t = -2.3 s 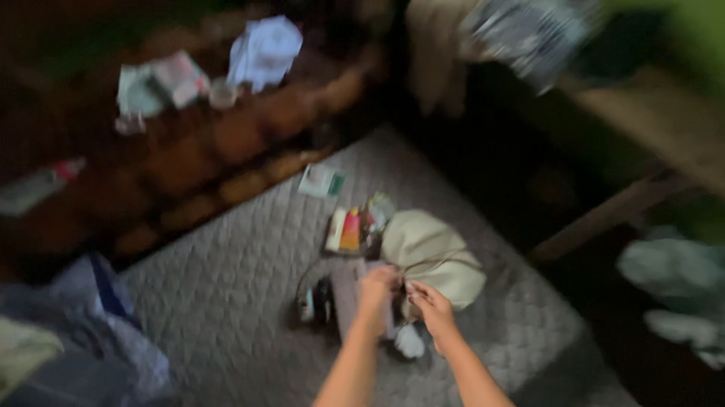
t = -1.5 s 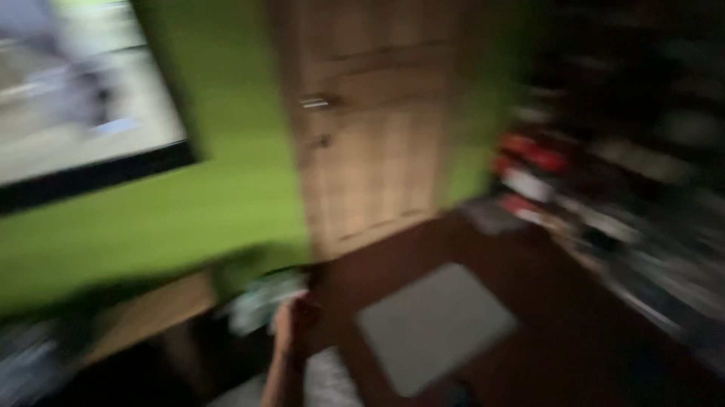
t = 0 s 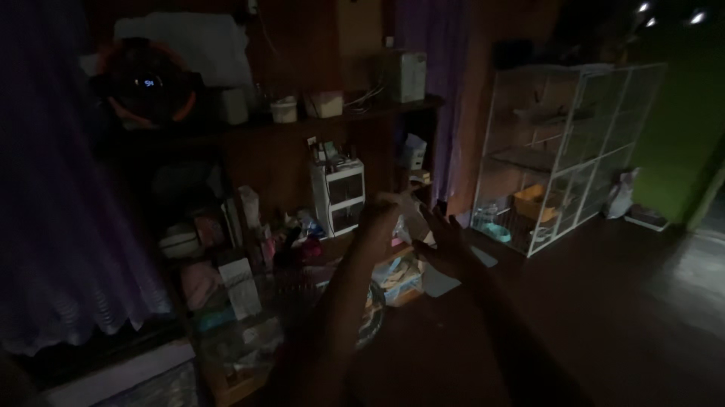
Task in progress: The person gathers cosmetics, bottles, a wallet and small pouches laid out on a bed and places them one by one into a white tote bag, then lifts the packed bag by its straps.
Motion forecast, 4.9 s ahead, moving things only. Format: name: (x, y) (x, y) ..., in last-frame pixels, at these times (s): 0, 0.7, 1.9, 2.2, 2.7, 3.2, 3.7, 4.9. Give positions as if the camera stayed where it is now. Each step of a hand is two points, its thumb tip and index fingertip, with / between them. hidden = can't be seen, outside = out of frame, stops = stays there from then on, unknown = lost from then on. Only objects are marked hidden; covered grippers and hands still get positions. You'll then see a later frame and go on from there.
gold cosmetic tube: hidden hidden hidden hidden hidden (344, 170) (325, 211) (329, 178)
left hand: (402, 208)/(400, 206) (381, 175)/(381, 182) (332, 165)/(331, 163) (334, 168)/(330, 165) (331, 161)/(329, 157) (324, 158)/(328, 158) (313, 204)/(316, 202) (327, 174)/(329, 174)
right hand: (407, 241)/(417, 200) (393, 186)/(390, 173) (335, 145)/(335, 148) (333, 149)/(334, 154) (338, 167)/(336, 170) (339, 158)/(330, 161) (309, 190)/(306, 193) (331, 178)/(327, 176)

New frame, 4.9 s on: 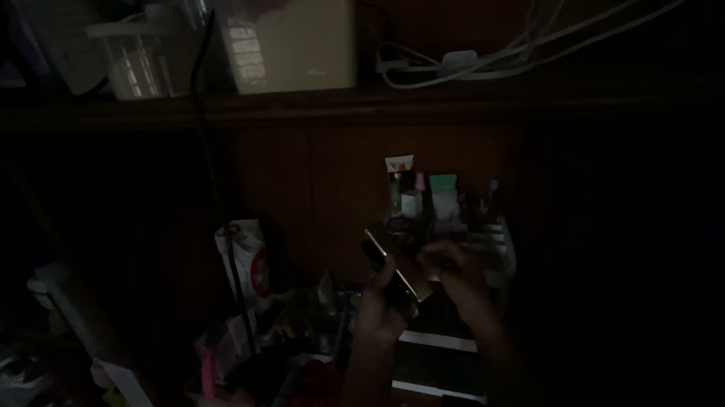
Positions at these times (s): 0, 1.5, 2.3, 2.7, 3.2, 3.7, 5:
gold cosmetic tube: (392, 266) (335, 292) (432, 306) (401, 303) (390, 332) outside hidden
black cosmetic tube: (381, 267) hidden (416, 304) (389, 305) (281, 362) outside hidden
left hand: (385, 258)/(403, 254) (313, 274)/(339, 267) (426, 282)/(443, 274) (408, 282)/(421, 277) (396, 313)/(406, 320) outside unknown
right hand: (423, 259)/(422, 249) (389, 282)/(374, 283) (474, 213)/(462, 213) (463, 209)/(453, 209) (463, 238)/(454, 236) (288, 360)/(275, 344) unknown

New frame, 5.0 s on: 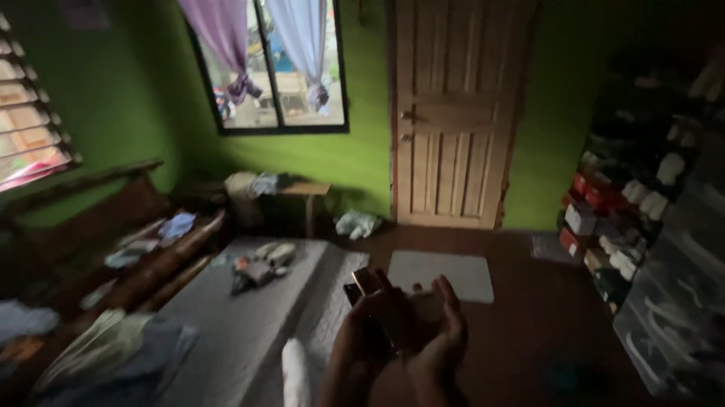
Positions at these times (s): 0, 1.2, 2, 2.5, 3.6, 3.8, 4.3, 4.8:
gold cosmetic tube: (374, 303) (314, 175) (259, 166) (251, 190) (258, 247) (258, 255) (253, 267) (248, 276)
dark red lip gloss tube: (399, 314) (324, 170) (264, 160) (255, 186) (261, 247) (261, 255) (257, 268) (253, 279)
black cosmetic tube: (357, 301) (308, 172) (253, 166) (247, 192) (254, 250) (255, 258) (249, 269) (244, 278)
white earbud case: (424, 303) (335, 179) (277, 171) (267, 195) (273, 257) (272, 264) (264, 271) (255, 278)
left hand: (376, 292)/(385, 281) (314, 179)/(317, 179) (261, 172)/(266, 173) (253, 195)/(260, 196) (264, 250)/(268, 252) (263, 259)/(265, 261) (258, 272)/(256, 273) (254, 279)/(253, 281)
right hand: (450, 298)/(442, 271) (344, 177)/(338, 175) (285, 171)/(282, 169) (274, 194)/(274, 193) (275, 260)/(282, 257) (273, 266)/(279, 264) (268, 272)/(270, 273) (259, 280)/(259, 281)

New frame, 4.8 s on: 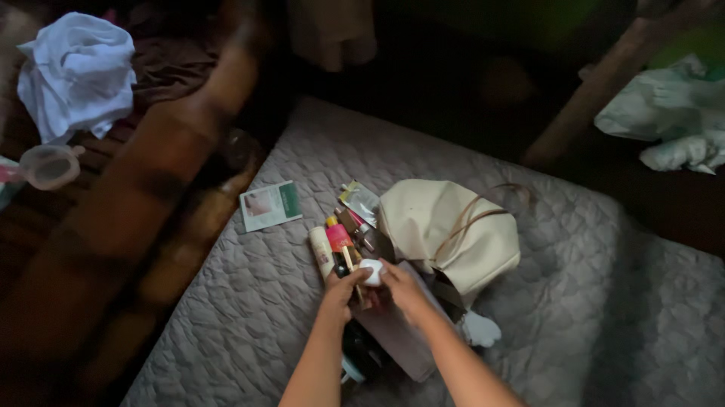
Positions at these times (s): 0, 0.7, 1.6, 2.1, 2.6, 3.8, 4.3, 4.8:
white tote bag with tan straps: (451, 235) (451, 229) (458, 224) (445, 225) (441, 215) (468, 241) (455, 252) (463, 250)
pale pink zip wallet: (399, 333) (399, 333) (399, 333) (399, 333) (399, 333) (375, 299) (285, 298) (280, 314)
lilac notebook binder: hidden (426, 293) (426, 293) (426, 293) (426, 293) (387, 275) (357, 286) (317, 301)
gold cosmetic tube: (353, 275) hidden (328, 297) stops
dark red lip gloss tube: (372, 294) hidden hidden hidden (352, 325) stops
black cosmetic tube: (341, 269) (339, 279) hidden hidden (336, 359) stops
white earbud case: (370, 271) (359, 283) hidden hidden (350, 277) stops
left hand: (368, 272)/(361, 263) (356, 287)/(333, 268) (391, 211)/(403, 172) (396, 198)/(393, 181) (424, 272)/(440, 251) (368, 312)/(348, 258) (284, 268)/(241, 274) (444, 258)/(421, 240)
right hand: (378, 270)/(375, 259) (466, 273)/(441, 250) (519, 238)/(507, 214) (505, 228)/(491, 198) (503, 226)/(493, 186) (518, 263)/(528, 215) (499, 247)/(495, 238) (490, 226)/(471, 189)

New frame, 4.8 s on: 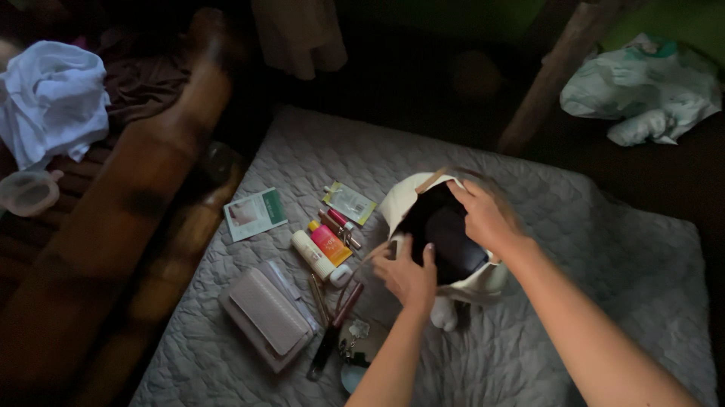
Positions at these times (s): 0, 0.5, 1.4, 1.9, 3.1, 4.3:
white tote bag with tan straps: (444, 235) (460, 239) (477, 231) (480, 232) (450, 238) (439, 248)
pale pink zip wallet: (267, 318) (267, 318) (267, 318) (267, 318) (267, 318) (370, 243)
small beige pouch with keychain: (362, 337) (362, 337) (373, 325) (399, 286) (396, 280) (396, 280)
left hand: (429, 248)/(406, 232) (415, 255)/(402, 231) (357, 312)/(345, 305) (393, 271)/(377, 262) (322, 288)/(324, 267) (375, 258)/(362, 221)
right hand: (469, 212)/(447, 177) (492, 218)/(475, 176) (450, 273)/(425, 251) (467, 276)/(444, 268) (491, 242)/(486, 210) (446, 192)/(423, 174)

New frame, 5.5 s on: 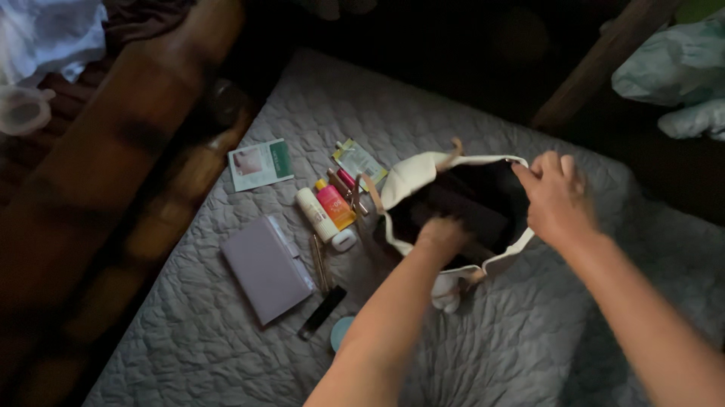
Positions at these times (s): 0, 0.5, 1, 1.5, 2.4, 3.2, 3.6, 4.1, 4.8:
white tote bag with tan straps: (455, 215) (456, 216) (453, 223) (463, 223) (466, 210) (471, 214) stops
lilac notebook binder: (267, 269) (267, 269) (271, 260) (270, 223) (478, 208) (478, 181) (489, 187) stops
small glass perfume bottle: (348, 193) (348, 193) (348, 193) (348, 193) (348, 193) (348, 193) (348, 193) (371, 200) (417, 212)
left hand: (462, 240)/(464, 240) (456, 229)/(465, 218) (295, 264)/(233, 276) (288, 232)/(261, 223) (458, 193)/(468, 186) (437, 231)/(440, 228) (467, 209)/(465, 211) (384, 181)/(387, 177) (380, 210)/(400, 199)
right hand: (541, 199)/(516, 169) (531, 202)/(511, 172) (487, 195)/(479, 166) (477, 177)/(470, 153) (546, 216)/(520, 186) (493, 222)/(474, 209) (492, 231)/(488, 187) (493, 216)/(487, 181) (486, 262)/(482, 241)

